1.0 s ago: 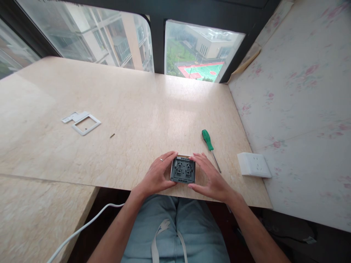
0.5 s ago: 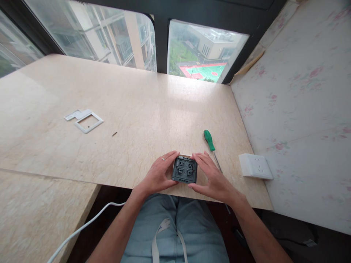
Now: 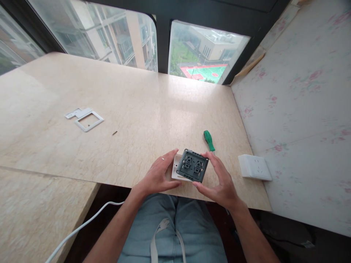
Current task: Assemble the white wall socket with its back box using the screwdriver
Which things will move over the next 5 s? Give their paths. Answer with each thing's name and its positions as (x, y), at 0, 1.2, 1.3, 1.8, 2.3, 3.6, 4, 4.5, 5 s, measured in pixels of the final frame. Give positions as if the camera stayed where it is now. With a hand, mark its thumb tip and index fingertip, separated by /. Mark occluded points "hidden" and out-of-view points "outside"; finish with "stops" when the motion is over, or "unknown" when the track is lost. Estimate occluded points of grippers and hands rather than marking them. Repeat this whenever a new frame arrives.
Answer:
dark grey socket module: (192, 166) (179, 161) (182, 165) (186, 162) (186, 167) stops
left hand: (180, 183)/(178, 149) (180, 156)/(171, 138) (178, 152)/(175, 139) (179, 157)/(176, 138) (185, 186)/(175, 146) (182, 184)/(178, 150) (181, 181)/(179, 152) stops
right hand: (195, 180)/(207, 152) (194, 164)/(197, 152) (194, 163)/(199, 151) (196, 164)/(198, 156) (194, 181)/(202, 159) (188, 183)/(194, 154) (190, 183)/(196, 155) stops

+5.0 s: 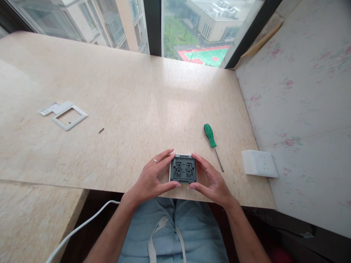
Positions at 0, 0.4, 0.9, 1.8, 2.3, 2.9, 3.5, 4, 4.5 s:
left hand: (178, 183)/(176, 154) (178, 183)/(177, 153) (178, 186)/(176, 153) (174, 174)/(176, 154) (176, 173)/(176, 153) (176, 174)/(176, 154) (182, 185)/(175, 152) stops
right hand: (191, 185)/(195, 156) (191, 185)/(195, 156) (191, 185)/(195, 156) (190, 185)/(188, 163) (189, 184)/(194, 158) stops

